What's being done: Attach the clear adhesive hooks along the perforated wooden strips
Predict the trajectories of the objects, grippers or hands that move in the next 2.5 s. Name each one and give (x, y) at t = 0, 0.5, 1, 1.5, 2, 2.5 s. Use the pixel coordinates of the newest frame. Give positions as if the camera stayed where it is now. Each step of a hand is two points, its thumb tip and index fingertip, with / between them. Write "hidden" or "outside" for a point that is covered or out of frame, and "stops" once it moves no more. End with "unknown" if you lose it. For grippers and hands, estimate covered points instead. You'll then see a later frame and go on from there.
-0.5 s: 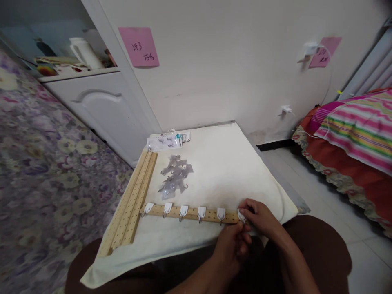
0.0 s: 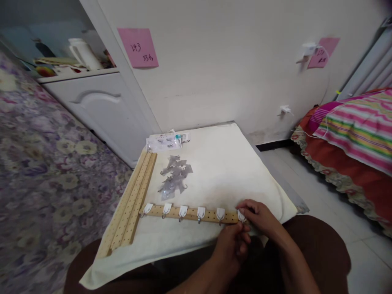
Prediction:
wooden strip with white hooks: (196, 214) (196, 214) (195, 214) (193, 216) (194, 216) (181, 220)
left hand: (242, 223)/(248, 230) (242, 222)/(247, 230) (242, 223)/(249, 230) (241, 223)/(249, 231) (239, 232)/(247, 237) (206, 248)/(211, 254)
right hand: (241, 211)/(237, 210) (241, 214)/(237, 211) (240, 215)/(238, 213) (239, 214)/(237, 211) (241, 208)/(239, 207) (212, 212)/(211, 209)

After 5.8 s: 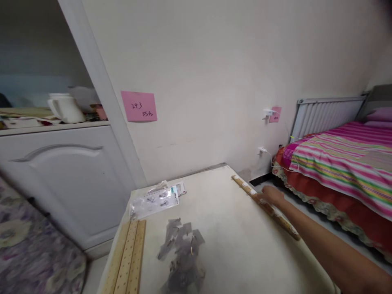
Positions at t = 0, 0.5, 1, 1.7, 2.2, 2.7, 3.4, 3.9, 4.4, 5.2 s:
wooden strip with white hooks: (262, 203) (270, 210) stops
perforated wooden strip: (137, 265) (137, 265) (137, 265) (137, 265) outside outside outside outside outside outside
right hand: (258, 195)/(263, 196) (244, 283)/(245, 292) outside outside outside outside outside outside outside outside

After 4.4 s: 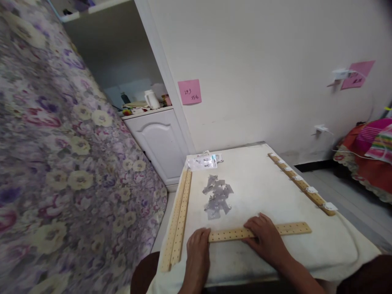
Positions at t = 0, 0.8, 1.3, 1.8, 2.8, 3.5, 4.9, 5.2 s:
perforated wooden strip: (257, 232) (253, 224) (251, 224) stops
clear adhesive hook: hidden hidden (224, 207) (227, 206) (205, 232) (208, 228) (199, 230) (199, 229)
left hand: (203, 245)/(210, 230) (203, 235)/(206, 220) (200, 234)/(201, 220) (201, 232)/(201, 221) (206, 233)/(208, 241) (204, 229)/(204, 243) (196, 238)/(201, 240) (197, 237)/(201, 238)
right hand: (245, 238)/(245, 229) (243, 223)/(241, 217) (229, 211)/(232, 213) (233, 211)/(234, 215) (216, 236)/(215, 241) (213, 220)/(212, 219) (204, 219)/(203, 222) (205, 220)/(203, 221)

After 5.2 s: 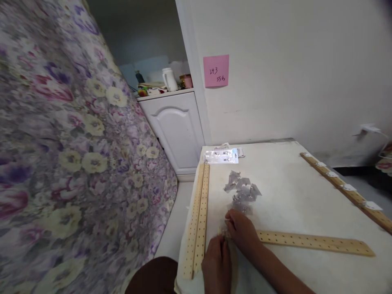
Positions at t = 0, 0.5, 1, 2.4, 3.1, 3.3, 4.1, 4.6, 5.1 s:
clear adhesive hook: hidden hidden hidden hidden hidden hidden hidden (242, 218) (250, 216)
left hand: (224, 242)/(227, 243) (224, 241)/(228, 245) (223, 241)/(227, 243) (223, 244)/(223, 239) (225, 243)/(224, 234) (224, 243)/(224, 234) (223, 244)/(220, 234) (229, 250)/(230, 245) (231, 251)/(232, 246)
right hand: (231, 222)/(228, 222) (229, 228)/(226, 222) (229, 230)/(226, 221) (233, 225)/(227, 219) (239, 235)/(232, 236) (236, 238)/(229, 240) (249, 239)/(240, 238) (251, 220)/(246, 213) (260, 221)/(258, 224)

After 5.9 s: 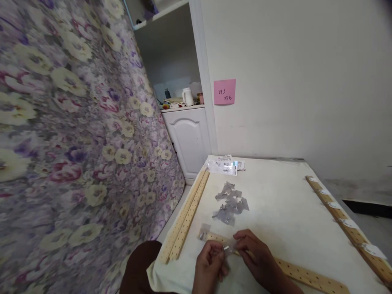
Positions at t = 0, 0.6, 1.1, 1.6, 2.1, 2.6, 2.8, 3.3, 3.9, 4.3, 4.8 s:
clear adhesive hook: (228, 247) (226, 243) (224, 240) stops
left hand: (225, 250)/(223, 253) (222, 253)/(223, 260) (222, 249)/(223, 256) (223, 250)/(223, 256) (223, 250)/(224, 254) (221, 251)/(221, 251) (220, 251)/(220, 252) (221, 258)/(227, 254) (219, 261)/(222, 246) stops
right hand: (244, 250)/(238, 254) (235, 242)/(227, 239) (230, 234)/(223, 233) (234, 251)/(229, 236) (234, 253)/(227, 237) (233, 251)/(227, 236) stops

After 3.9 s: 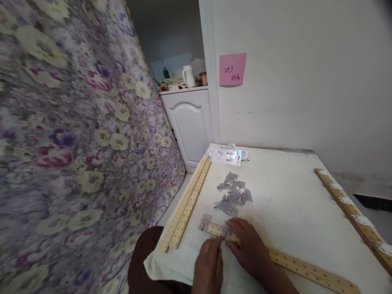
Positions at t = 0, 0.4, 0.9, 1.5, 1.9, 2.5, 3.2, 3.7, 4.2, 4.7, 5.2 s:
perforated wooden strip: (273, 256) (273, 256) (273, 256) (273, 256) (273, 256) (268, 252) (260, 250) stops
clear adhesive hook: hidden hidden hidden hidden hidden hidden hidden hidden (220, 207) (243, 233) (240, 237)
left hand: (220, 253)/(224, 238) (220, 254)/(224, 239) (220, 254)/(226, 240) (218, 254)/(224, 240) (219, 253)/(223, 239) (219, 254)/(223, 249) (221, 254)/(225, 249) (211, 211)/(215, 211) (213, 213)/(217, 214) (234, 240)/(235, 248) (237, 249)/(238, 255)
right hand: (234, 242)/(227, 225) (234, 242)/(227, 224) (234, 242)/(227, 226) (233, 242)/(226, 234) (234, 244)/(227, 232) (249, 249)/(244, 243) (239, 243)/(236, 237) (248, 231)/(245, 234) (249, 230)/(246, 233) (252, 229)/(249, 225) (248, 232)/(245, 232)

